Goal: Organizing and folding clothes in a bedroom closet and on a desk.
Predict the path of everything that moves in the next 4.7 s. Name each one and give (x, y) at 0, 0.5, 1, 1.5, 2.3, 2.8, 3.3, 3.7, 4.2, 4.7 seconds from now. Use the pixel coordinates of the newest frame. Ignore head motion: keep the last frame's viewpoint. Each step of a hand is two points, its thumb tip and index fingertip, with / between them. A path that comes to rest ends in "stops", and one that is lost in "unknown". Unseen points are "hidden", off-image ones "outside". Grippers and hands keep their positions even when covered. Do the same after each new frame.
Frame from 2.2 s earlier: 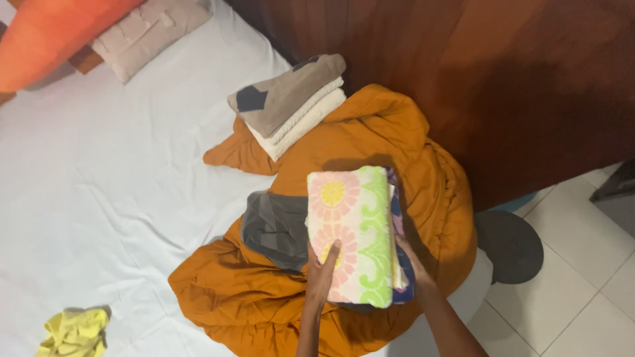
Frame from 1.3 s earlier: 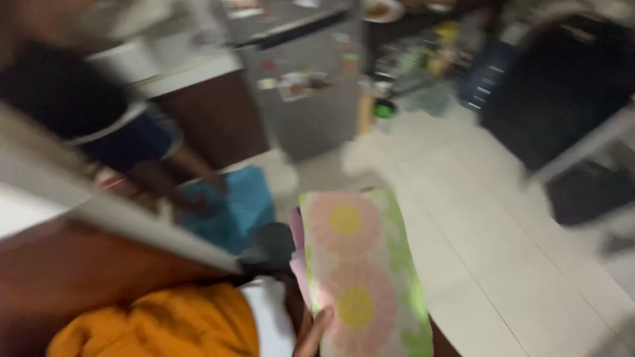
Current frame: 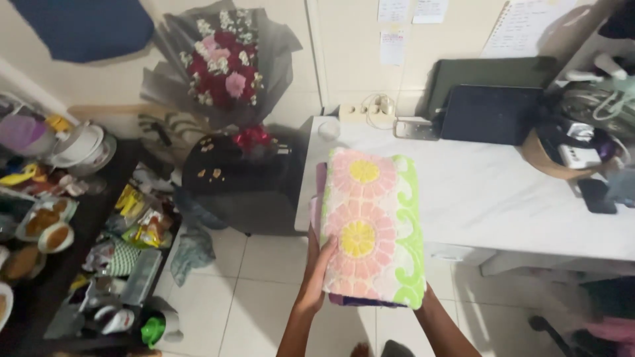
pink, green and yellow floral towel: (373, 226) (350, 142) (340, 139) (334, 130) (336, 109) (525, 105) (457, 188) stops
stack of folded purple, pink and striped towels: (319, 208) (311, 123) (366, 141) (358, 127) stops
left hand: (334, 240)/(314, 223) (325, 148)/(307, 137) (322, 141)/(310, 136) (308, 136)/(303, 130) (335, 98)/(333, 93) (497, 78)/(503, 83) (412, 198)/(396, 184) (454, 213)/(442, 183) (434, 197)/(426, 186) (432, 190)/(421, 176)
right hand: (398, 250)/(383, 241) (380, 151)/(370, 146) (374, 146)/(381, 150) (386, 138)/(388, 138) (386, 136)/(376, 135) (507, 142)/(491, 142) (509, 195)/(523, 184) (470, 214)/(471, 195) (456, 198)/(466, 177) (420, 179)/(412, 178)

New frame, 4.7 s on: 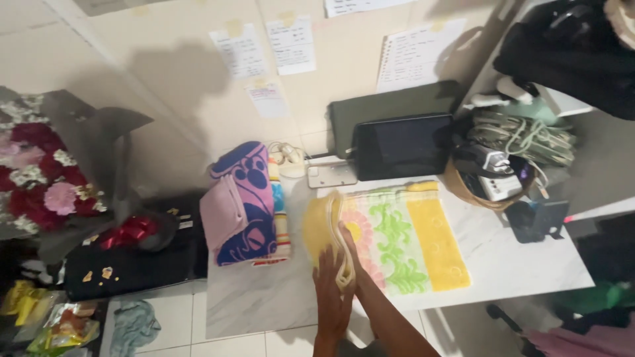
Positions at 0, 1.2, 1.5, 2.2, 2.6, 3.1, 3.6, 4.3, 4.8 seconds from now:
pink, green and yellow floral towel: (385, 243) (389, 240) (383, 251) (400, 246) (398, 244) (398, 244) (399, 249) (393, 256) (465, 276)
left hand: (346, 276)/(333, 254) (337, 255)/(312, 245) (366, 263)/(337, 234) (393, 247)/(369, 228) (399, 243)/(394, 219) (415, 305)/(420, 288) (379, 248)/(348, 238) (357, 236)/(338, 235) (408, 250)/(416, 256)
right hand: (343, 231)/(337, 226) (341, 249)/(345, 224) (355, 238)/(356, 224) (415, 231)/(411, 227) (397, 245)/(401, 219) (388, 219)/(382, 200) (413, 284)/(442, 267) (451, 270)/(458, 263) (526, 281)/(527, 272)

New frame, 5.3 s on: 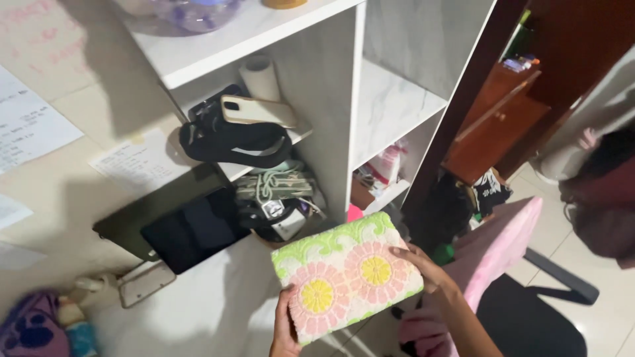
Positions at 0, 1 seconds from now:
pink, green and yellow floral towel: (347, 276) (453, 207)
left hand: (291, 289)/(309, 280) (376, 227)/(404, 208)
right hand: (393, 253)/(385, 246) (512, 194)/(484, 178)

